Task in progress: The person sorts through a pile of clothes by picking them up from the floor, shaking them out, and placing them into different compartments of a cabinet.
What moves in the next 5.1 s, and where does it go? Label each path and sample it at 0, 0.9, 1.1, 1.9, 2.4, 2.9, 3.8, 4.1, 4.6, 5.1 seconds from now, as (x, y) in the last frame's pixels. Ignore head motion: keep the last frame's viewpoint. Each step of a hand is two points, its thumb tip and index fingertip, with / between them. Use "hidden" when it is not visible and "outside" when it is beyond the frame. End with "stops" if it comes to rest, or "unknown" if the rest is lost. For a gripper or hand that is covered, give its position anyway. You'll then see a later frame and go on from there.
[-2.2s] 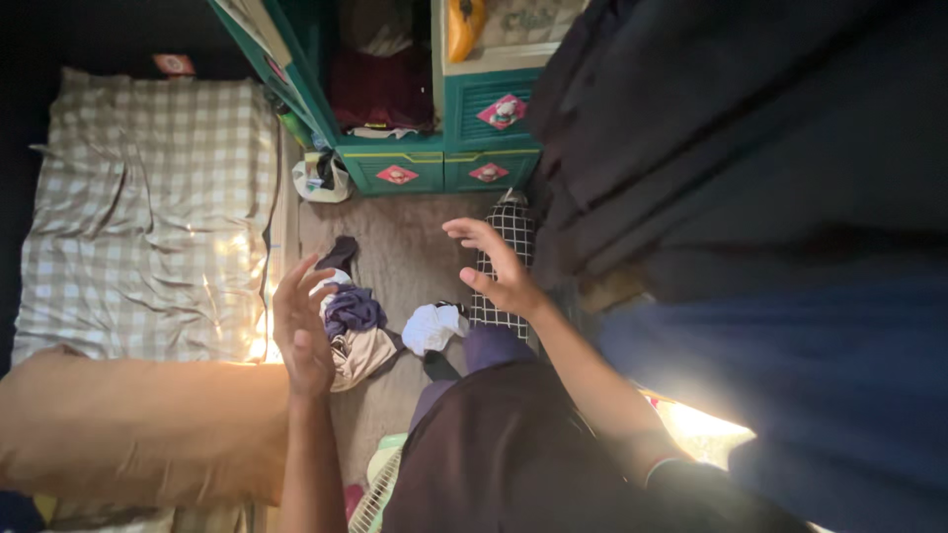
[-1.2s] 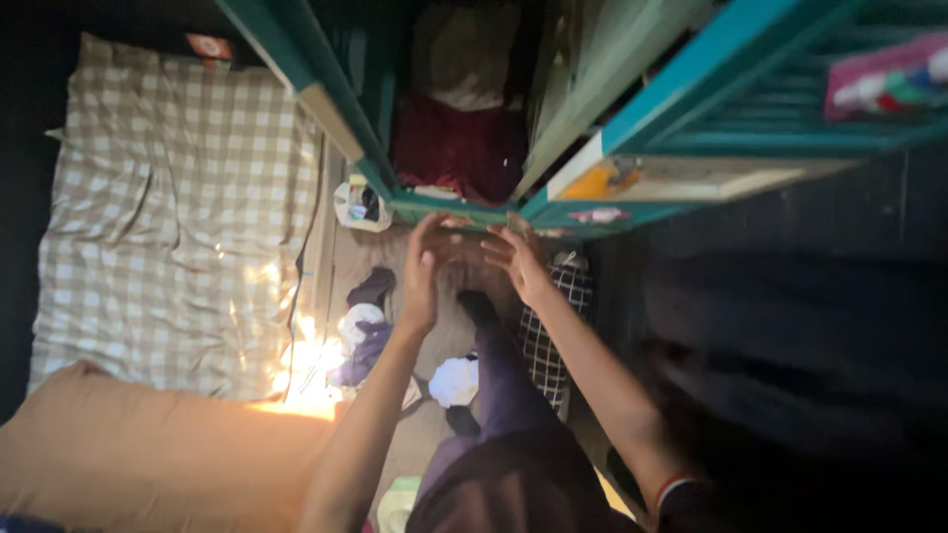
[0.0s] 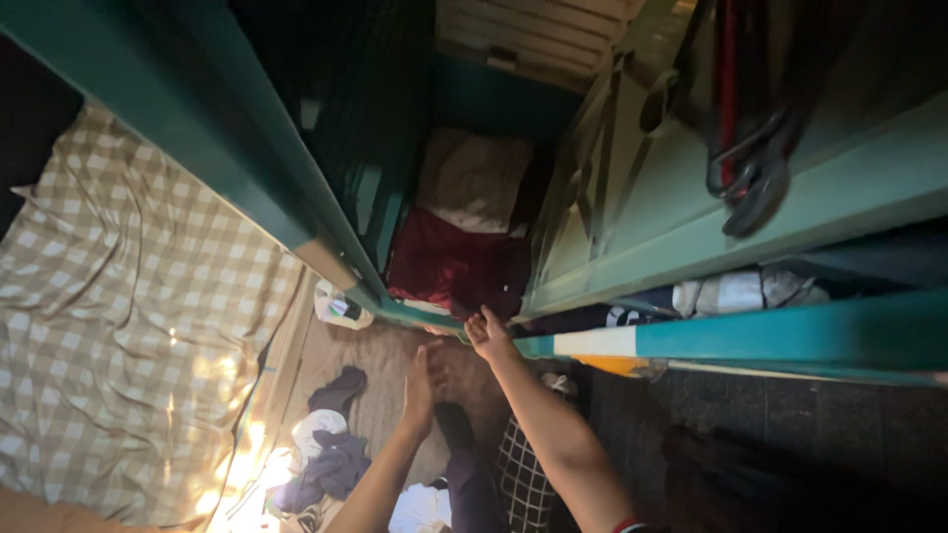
maroon garment: (459, 264) (459, 316) (464, 328) (427, 396) (397, 411) (417, 408) (404, 404) stops
red and purple underwear: hidden (427, 265) (427, 265) (427, 265) (427, 265) (427, 265) (427, 265) (427, 265) (427, 265) (429, 226)
left hand: (422, 350)/(440, 344) (423, 356)/(431, 344) (424, 373)/(431, 348) (338, 483)/(328, 459) (318, 518)/(320, 516) (358, 521)/(336, 525) (324, 512)/(313, 511) (367, 406)/(360, 394) (433, 297)/(432, 286) (424, 299)/(427, 290)
right hand: (481, 295)/(478, 306) (467, 392)/(467, 403) (512, 363)/(474, 366) (443, 425)/(478, 401) (400, 422)/(432, 409) (378, 406)/(378, 392) (389, 447)/(374, 440) (433, 353)/(426, 347) (487, 261)/(488, 264) (490, 244)/(480, 252)

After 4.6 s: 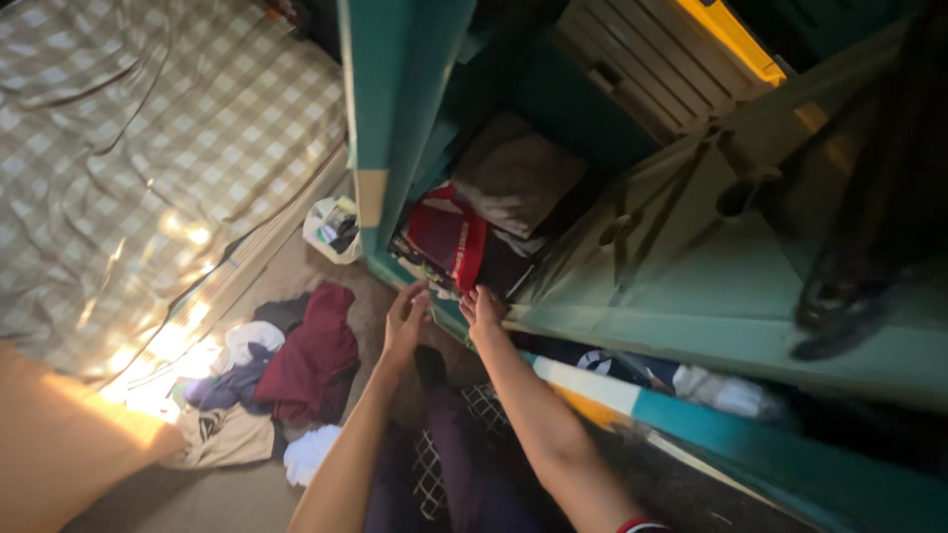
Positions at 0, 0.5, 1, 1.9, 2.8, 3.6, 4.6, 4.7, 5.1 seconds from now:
red and purple underwear: (446, 240) (450, 230) (452, 232) (433, 340) (329, 402) (299, 443) (301, 433) (306, 427) (310, 404)
left hand: (423, 297)/(424, 283) (410, 292)/(414, 282) (400, 308)/(401, 298) (410, 376)/(373, 337) outside outside outside outside outside
right hand: (478, 277)/(476, 279) (486, 261)/(473, 264) (478, 260)/(472, 265) (455, 366)/(449, 356) (354, 448)/(351, 436) outside outside/(249, 532) outside/(254, 522) (292, 509)/(274, 496)

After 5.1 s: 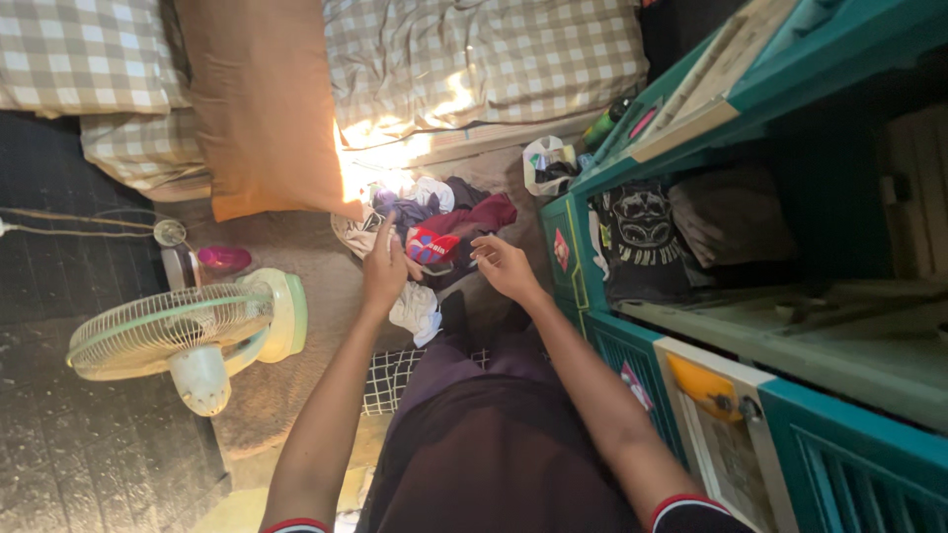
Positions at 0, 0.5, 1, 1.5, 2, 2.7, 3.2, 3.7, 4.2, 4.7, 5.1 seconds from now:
dark gray printed T-shirt: (643, 234) (643, 234) (643, 234) (643, 234) (638, 211) (663, 242) (557, 223) (521, 242) (562, 221) (567, 227) (550, 251)
left hand: (403, 239)/(402, 223) (518, 227)/(519, 184) (631, 233)/(636, 214) (600, 230)/(603, 224) (579, 263)/(582, 257) (604, 260)/(604, 224) (559, 260)/(560, 206) (510, 268)/(517, 238) (542, 223)/(543, 210) (561, 225)/(545, 215) (532, 292)/(542, 255)
right hand: (480, 259)/(476, 242) (562, 251)/(561, 241) (632, 261)/(632, 256) (639, 245)/(622, 250) (639, 242)/(635, 243) (666, 250)/(663, 257) (597, 210)/(597, 209) (570, 223)/(582, 203) (627, 263)/(640, 245) (631, 258)/(635, 243) (610, 247)/(624, 253)

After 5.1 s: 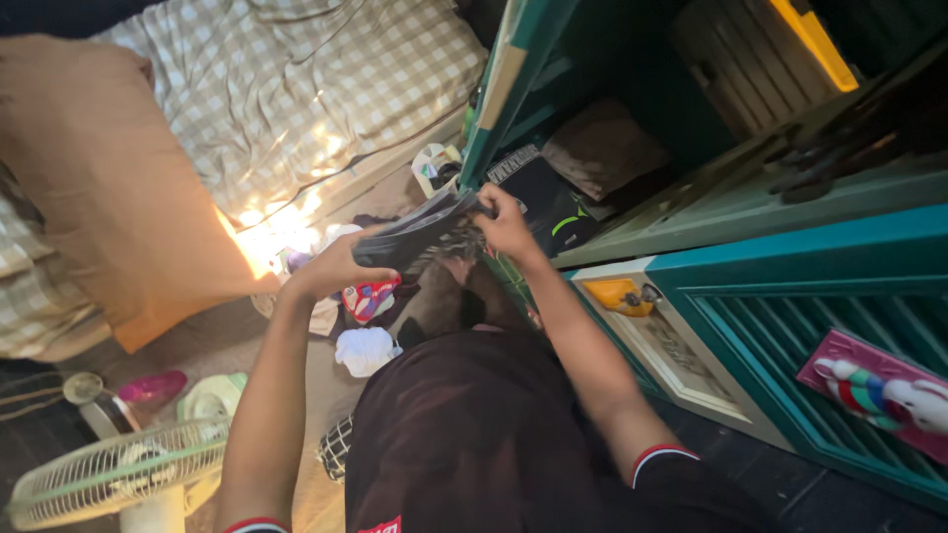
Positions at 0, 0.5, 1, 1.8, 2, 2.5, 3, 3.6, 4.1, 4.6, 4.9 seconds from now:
dark gray printed T-shirt: (424, 237) (421, 240) (391, 237) (379, 270) (413, 289) (401, 298) (367, 304) (318, 288) (385, 280) stops
left hand: (390, 269)/(392, 236) (392, 242)/(374, 222) (327, 247)/(311, 222) (329, 289)/(330, 287) (372, 288)/(387, 291) (382, 288)/(387, 299) (334, 296)/(342, 307) (304, 314)/(312, 318) (344, 248)/(354, 241) (482, 201)/(486, 200) (500, 196)/(508, 195)
right hand: (465, 212)/(479, 211) (479, 217)/(466, 194) (460, 223)/(473, 215) (411, 286)/(396, 271) (403, 287)/(393, 283) (402, 301)/(395, 297) (362, 275)/(360, 276) (337, 274)/(334, 261) (427, 221)/(426, 220) (528, 219)/(524, 221) (565, 214)/(551, 219)

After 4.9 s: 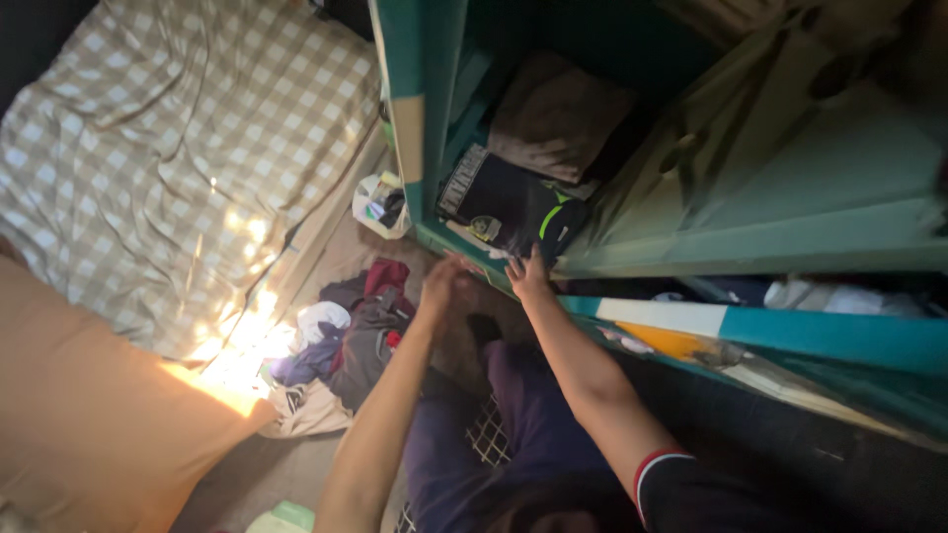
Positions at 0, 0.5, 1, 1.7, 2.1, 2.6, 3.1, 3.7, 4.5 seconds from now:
navy and neon green jersey: (511, 207) (516, 211) (514, 207) (491, 265) (366, 366) (344, 448) (345, 461) (334, 468) (390, 397)
left hand: (456, 260)/(464, 251) (457, 266)/(465, 256) (441, 279)/(449, 276) (391, 339)/(369, 316) (345, 481)/(252, 452) outside outside outside outside
right hand: (537, 237)/(524, 243) (530, 224)/(530, 234) (521, 221)/(533, 228) (454, 291)/(459, 289) (366, 469)/(341, 461) outside outside outside (367, 500)/(355, 487)

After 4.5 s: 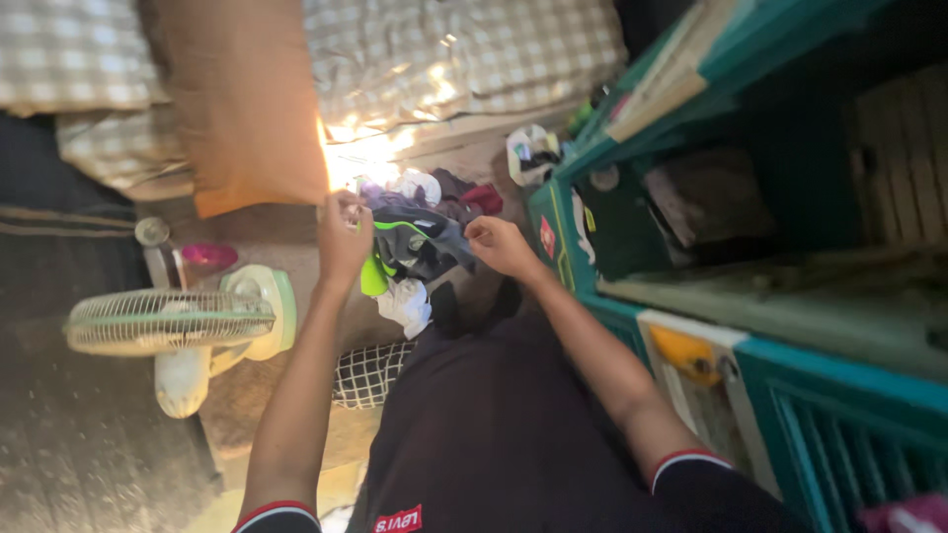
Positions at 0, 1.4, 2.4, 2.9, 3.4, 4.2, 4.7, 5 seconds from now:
dark green garment: (622, 219) (627, 221) (588, 247) (511, 249) (456, 245) (489, 260) (458, 248) (439, 249)
left hand: (370, 212)/(359, 197) (569, 196)/(573, 183) (586, 243)/(591, 227) (481, 231)/(484, 216) (402, 225)/(410, 207) (437, 246)/(435, 240) (425, 252)/(424, 243) (382, 246)/(378, 236)
right hand: (471, 239)/(469, 228) (603, 221)/(617, 214) (597, 226)/(602, 208) (524, 234)/(523, 219) (498, 263)/(498, 240) (497, 239)/(482, 235) (498, 229)/(488, 225) (506, 237)/(503, 226)

